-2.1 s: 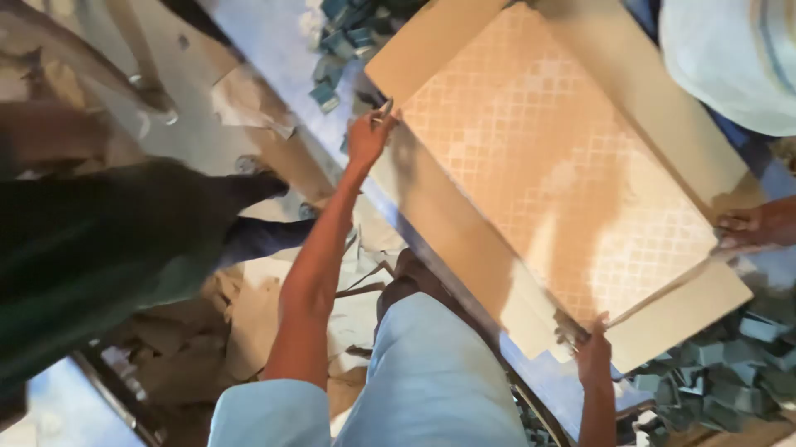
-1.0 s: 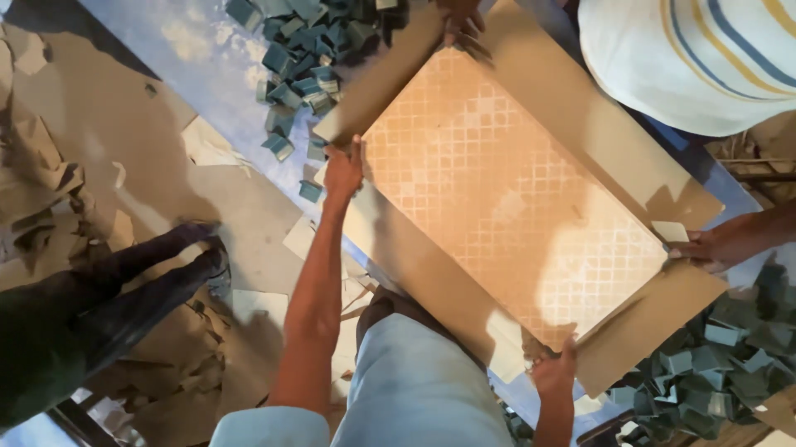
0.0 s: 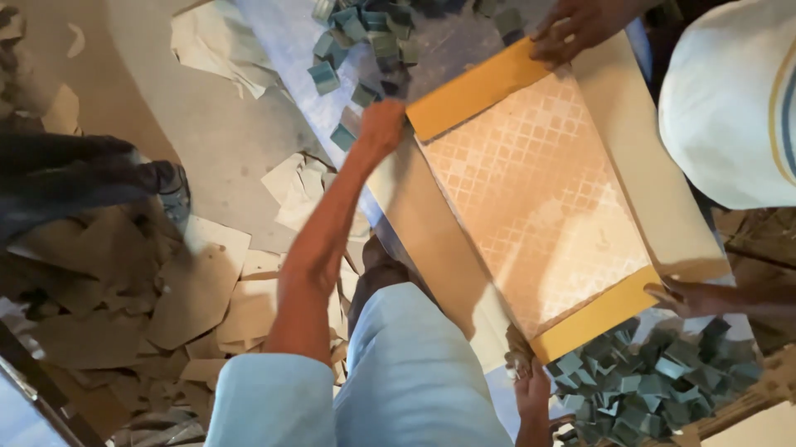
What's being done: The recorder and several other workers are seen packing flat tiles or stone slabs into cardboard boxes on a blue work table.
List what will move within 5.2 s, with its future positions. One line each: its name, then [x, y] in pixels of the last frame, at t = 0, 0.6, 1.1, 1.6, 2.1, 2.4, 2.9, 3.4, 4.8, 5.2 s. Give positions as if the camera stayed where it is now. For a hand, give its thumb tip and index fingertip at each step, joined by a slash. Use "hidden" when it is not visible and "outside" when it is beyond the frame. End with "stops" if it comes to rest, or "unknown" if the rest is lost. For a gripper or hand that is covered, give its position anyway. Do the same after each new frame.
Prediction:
yellow and brown cardboard box blank: [535, 199] [521, 181] [552, 176] [529, 194] [665, 246] outside outside outside hidden hidden
yellow and brown cardboard box blank: hidden hidden hidden hidden hidden outside outside outside [554, 183] [568, 191]
left hand: [397, 122]/[397, 121] [420, 108]/[404, 122] [428, 110]/[419, 118] [395, 109]/[393, 97] [476, 253]/[510, 212] [472, 250]/[500, 224] [497, 390]/[508, 375] [501, 408]/[510, 393] [439, 230]/[432, 235] [426, 238]/[422, 232]
right hand: [537, 354]/[527, 345] [536, 347]/[519, 339] [557, 352]/[533, 337] [535, 351]/[529, 350] [535, 391]/[542, 362] outside outside outside outside/[478, 429] outside/[542, 446]

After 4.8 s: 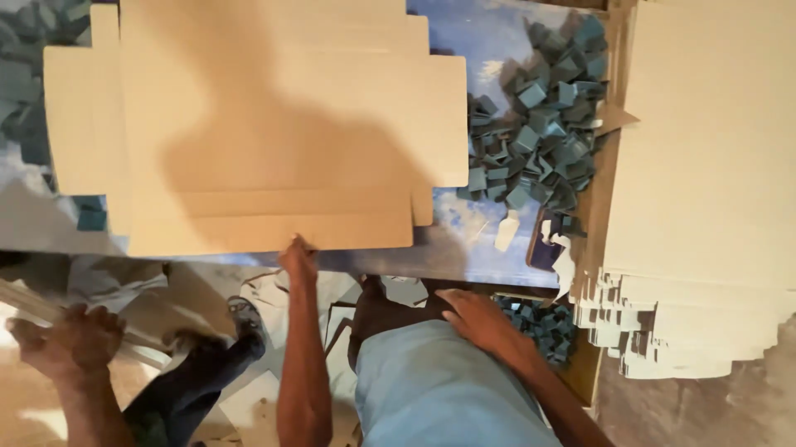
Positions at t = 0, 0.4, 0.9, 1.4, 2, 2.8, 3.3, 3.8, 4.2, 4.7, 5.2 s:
yellow and brown cardboard box blank: [261, 118] [268, 110] [301, 102] stops
dark green plastic corner protector: hidden hidden hidden [470, 263] [497, 272] [512, 274] [480, 256] [474, 276] [417, 273] [358, 269] [336, 255]
dark green plastic corner protector: hidden hidden hidden hidden [522, 219] [521, 260] [499, 252] [414, 206] [427, 200] [422, 199] [416, 181]
left hand: [292, 230]/[292, 239] [288, 246]/[285, 247] [487, 291]/[477, 279] [478, 255]/[481, 266] [504, 274]/[503, 261] [498, 275]/[504, 262] [466, 255]/[475, 233] [442, 284]/[484, 251] [387, 295]/[425, 295] [357, 278]/[376, 263] [336, 271]/[348, 238]
right hand: [444, 313]/[439, 290] [515, 258]/[519, 238] [518, 200]/[530, 196] [502, 268]/[500, 251] [528, 216]/[529, 219] [521, 261]/[517, 244] [494, 246]/[486, 236] [413, 200]/[419, 192] [435, 194]/[438, 189] [423, 194]/[422, 195] [426, 179]/[423, 180]

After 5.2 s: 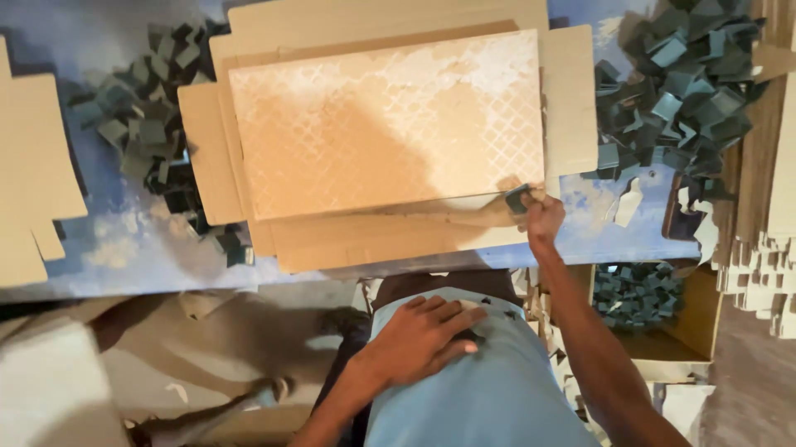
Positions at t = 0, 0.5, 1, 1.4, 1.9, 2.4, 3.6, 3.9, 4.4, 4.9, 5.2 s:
yellow and brown cardboard box blank: [388, 128] [388, 128] [388, 128] [388, 128] [388, 128] [388, 128] [388, 128] [388, 128] [388, 128] [401, 118] [414, 112]
dark green plastic corner protector: [470, 335] [349, 289] [276, 261] [233, 244] [271, 217] [281, 237] [273, 222] [277, 222] [272, 230] [262, 209] hidden
dark green plastic corner protector: [517, 199] [238, 313] [532, 266] [578, 359] [574, 313] [570, 256] [528, 278] [572, 233] [550, 194] [546, 188] hidden
torn brown cardboard scrap: [495, 214] [186, 251] [497, 231] hidden hidden hidden hidden hidden hidden hidden hidden
left hand: [473, 353]/[481, 315] [442, 336]/[463, 313] [422, 297]/[427, 281] [231, 238]/[235, 236] [264, 207]/[260, 204] [273, 223]/[277, 224] [268, 210]/[274, 214] [273, 210]/[277, 213] [270, 224]/[274, 222] [263, 205]/[263, 201] [278, 204]/[278, 205]
right hand: [529, 197]/[524, 197] [238, 286]/[227, 265] [550, 258]/[542, 247] [588, 365]/[589, 360] [549, 302]/[546, 299] [579, 269]/[576, 268] [536, 283]/[535, 267] [568, 234]/[566, 234] [553, 190]/[549, 185] [546, 184]/[547, 181] [567, 176]/[572, 174]

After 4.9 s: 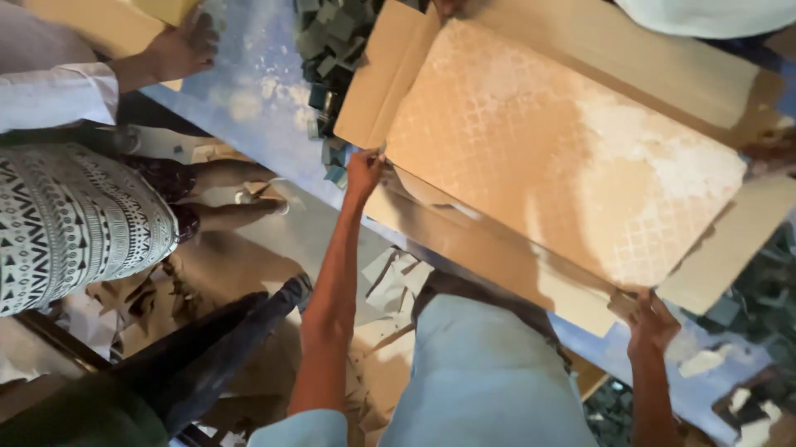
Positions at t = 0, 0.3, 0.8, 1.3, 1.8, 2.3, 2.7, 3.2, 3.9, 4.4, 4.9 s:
yellow and brown cardboard box blank: [560, 155] [575, 158] [540, 155] [519, 176] [515, 161] [536, 162] [517, 166] [527, 166] [714, 6] hidden hidden
flat brown cardboard box blank: outside outside outside outside outside outside outside outside outside outside [653, 204]
left hand: [385, 154]/[384, 151] [397, 161]/[395, 161] [385, 157]/[374, 156] [382, 165]/[381, 136] [379, 167]/[376, 180] [392, 158]/[396, 173] [352, 156]/[360, 169] [485, 254]/[490, 219] [651, 348]/[661, 335] outside [518, 263]/[521, 271]
right hand: [642, 292]/[643, 290] [668, 298]/[671, 299] [634, 303]/[648, 297] [606, 303]/[643, 290] [628, 296]/[616, 292] [652, 294]/[637, 297] [641, 292]/[626, 298] [646, 325]/[653, 302] outside outside [595, 439]/[595, 405]

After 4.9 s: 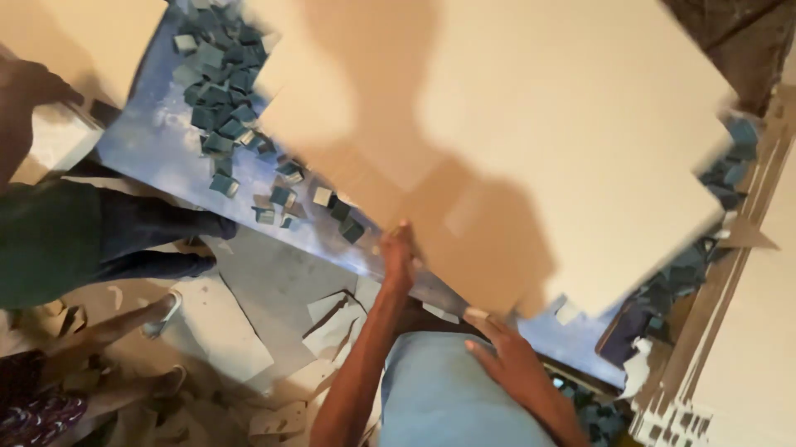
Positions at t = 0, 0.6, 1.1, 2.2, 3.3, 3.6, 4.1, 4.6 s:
flat brown cardboard box blank: [485, 137] [416, 109] [453, 124] stops
left hand: [405, 221]/[409, 229] [382, 221]/[382, 225] [380, 268]/[383, 267] [631, 300]/[618, 290] [537, 357]/[529, 343] [535, 357]/[513, 351] [519, 326]/[495, 327] [401, 256]/[409, 271]
right hand: [470, 343]/[470, 317] [545, 362]/[538, 359] [589, 284]/[588, 274] [636, 309]/[637, 298] [587, 358]/[584, 340] [593, 382]/[582, 358] [566, 344]/[555, 326] [540, 296]/[541, 301]

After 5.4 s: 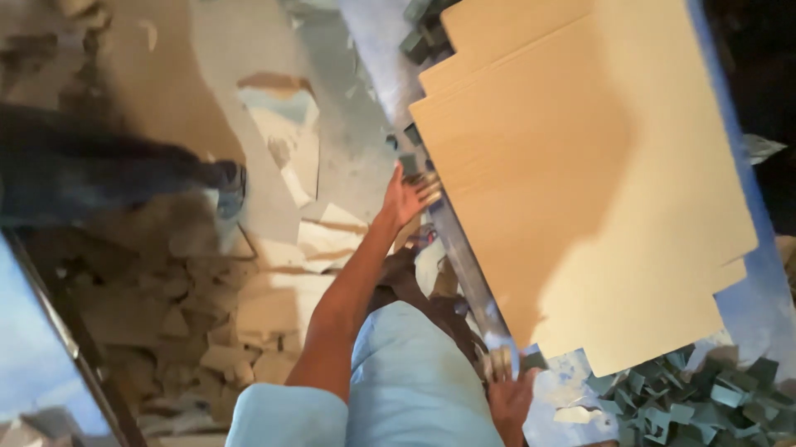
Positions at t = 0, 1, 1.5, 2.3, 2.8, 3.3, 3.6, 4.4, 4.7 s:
dark green plastic corner protector: [408, 165] [406, 126] [404, 107] [392, 145] [400, 180] [439, 221] [432, 289] [440, 339] [431, 348]
dark green plastic corner protector: [532, 361] [535, 359] [536, 349] [532, 366] [526, 360] [503, 371] [540, 396] [561, 365] [560, 368]
right hand: [528, 369]/[517, 358] [543, 363]/[516, 349] [548, 357]/[517, 342] [542, 371]/[517, 356] [531, 368]/[510, 354] [485, 391]/[492, 374] [533, 415]/[532, 401] [558, 379]/[550, 362] [561, 376]/[559, 357]

